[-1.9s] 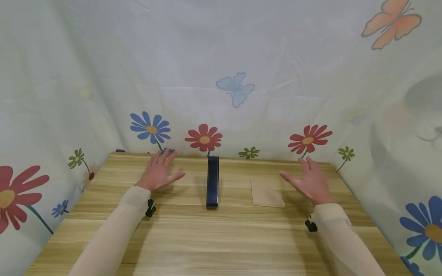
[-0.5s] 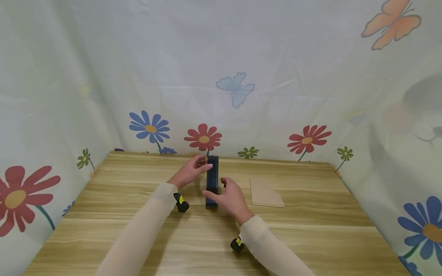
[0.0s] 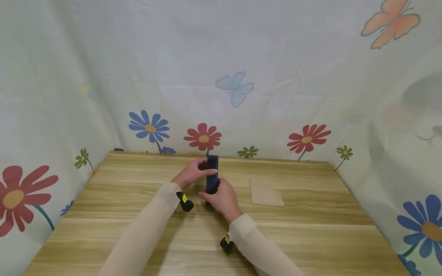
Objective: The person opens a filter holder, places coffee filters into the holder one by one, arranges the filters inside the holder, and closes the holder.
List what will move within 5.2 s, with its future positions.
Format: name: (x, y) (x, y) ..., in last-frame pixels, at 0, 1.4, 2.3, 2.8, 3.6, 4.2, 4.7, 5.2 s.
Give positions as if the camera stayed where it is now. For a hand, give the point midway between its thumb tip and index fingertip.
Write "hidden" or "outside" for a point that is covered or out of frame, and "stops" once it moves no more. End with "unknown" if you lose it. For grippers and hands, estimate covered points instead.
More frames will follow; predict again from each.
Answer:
black filter holder with translucent lid: (212, 179) (211, 182) (211, 198) (214, 209) stops
left hand: (219, 166) (217, 170) (216, 191) (216, 206) (216, 209) stops
right hand: (212, 185) (214, 191) (221, 208) (225, 214) (225, 216) (220, 216) (220, 215) (210, 200)

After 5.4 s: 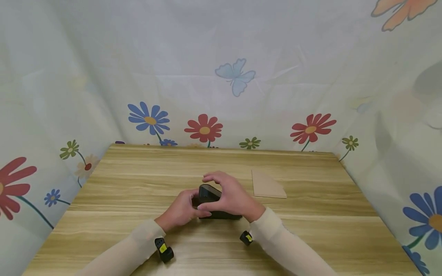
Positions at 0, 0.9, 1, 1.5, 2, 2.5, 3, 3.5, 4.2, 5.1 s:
black filter holder with translucent lid: (211, 199) (208, 210) (208, 210) (209, 210) (213, 206) stops
right hand: (205, 192) (194, 192) (194, 193) (196, 192) (209, 187) (227, 184) (245, 184) (260, 188) (262, 191) (265, 185)

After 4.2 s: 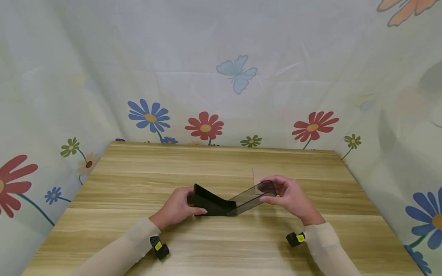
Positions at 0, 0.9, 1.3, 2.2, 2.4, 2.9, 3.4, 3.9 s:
right hand: (263, 190) (266, 184) (274, 167) (272, 174) stops

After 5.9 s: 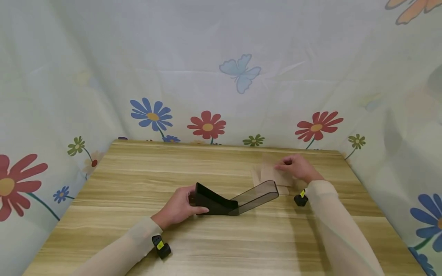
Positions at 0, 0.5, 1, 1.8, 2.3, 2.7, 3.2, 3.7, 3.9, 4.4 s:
brown paper coffee filter: (274, 170) (270, 163) (258, 160) (235, 175) (229, 184) (225, 188) (222, 193) (220, 195) (219, 195) (216, 195)
right hand: (279, 168) (276, 161) (263, 159) (241, 173) (235, 181) (231, 185) (229, 192) (227, 195) (226, 196) (226, 200)

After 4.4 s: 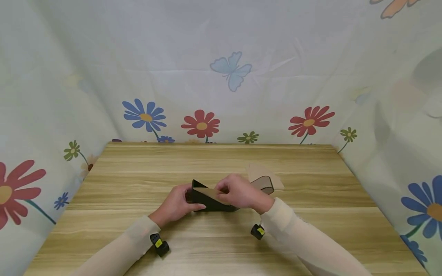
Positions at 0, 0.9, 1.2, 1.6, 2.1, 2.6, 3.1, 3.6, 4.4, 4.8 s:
right hand: (221, 197) (219, 201) (217, 203) (214, 201) (223, 182) (250, 154) (264, 158) (269, 170) (266, 173) (265, 169)

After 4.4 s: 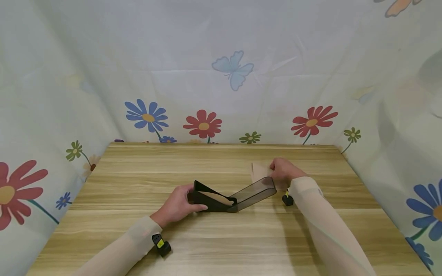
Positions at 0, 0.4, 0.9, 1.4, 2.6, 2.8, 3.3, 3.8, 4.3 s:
brown paper coffee filter: (264, 176) (264, 173) (266, 169) (269, 169) (268, 146) (269, 141) (257, 148) (240, 166) (232, 175)
right hand: (269, 174) (268, 169) (271, 171) (272, 167) (272, 154) (269, 153) (254, 162) (242, 173) (230, 178)

